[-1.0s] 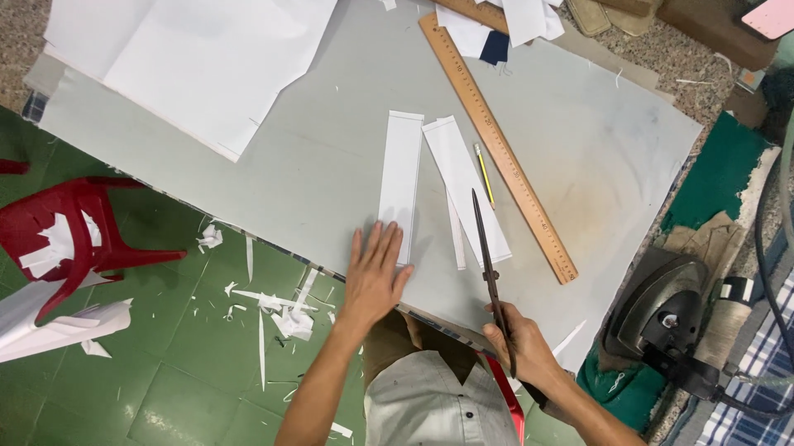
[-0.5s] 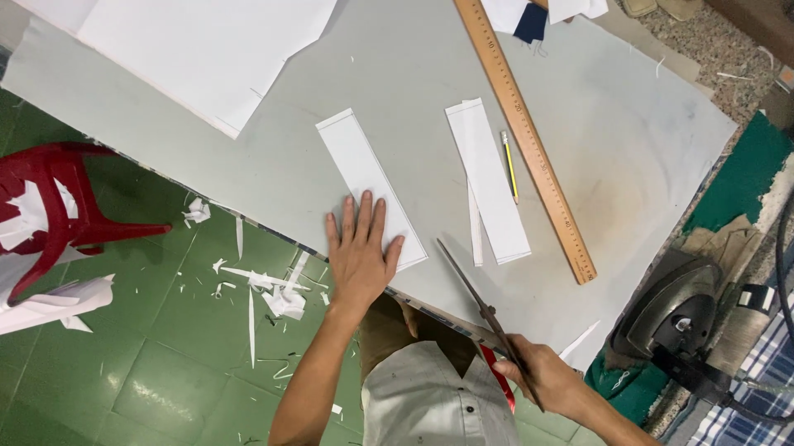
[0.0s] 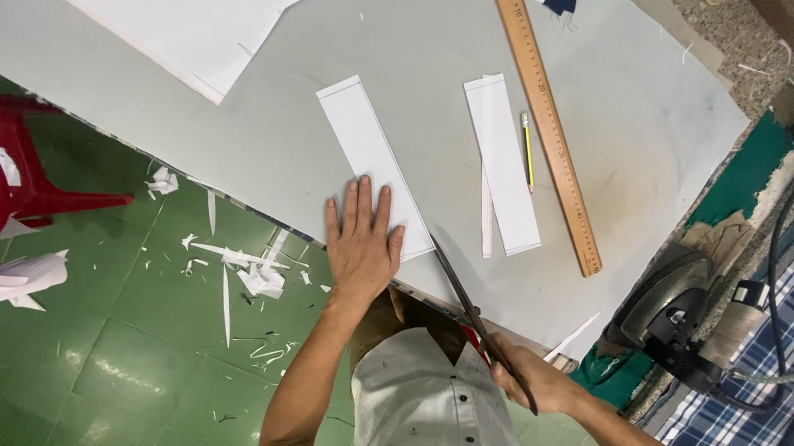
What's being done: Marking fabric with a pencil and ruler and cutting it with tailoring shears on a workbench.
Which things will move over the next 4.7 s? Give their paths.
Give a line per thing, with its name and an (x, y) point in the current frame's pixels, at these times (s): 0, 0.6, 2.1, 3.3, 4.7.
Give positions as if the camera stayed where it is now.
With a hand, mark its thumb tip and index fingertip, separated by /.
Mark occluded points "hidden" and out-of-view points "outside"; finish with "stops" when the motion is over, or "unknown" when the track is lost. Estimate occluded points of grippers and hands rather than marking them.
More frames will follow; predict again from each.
large dark tailoring shears: (479, 320) (462, 306) (453, 279) (460, 277) (482, 259)
left hand: (401, 226)/(384, 188) (399, 226)/(383, 187) (402, 226)/(376, 188) (384, 175)/(364, 131) (386, 172)/(365, 130)
right hand: (494, 364)/(483, 353) (465, 350)/(465, 338) (454, 320)/(461, 319) (462, 307)/(467, 314) (495, 287)/(491, 291)

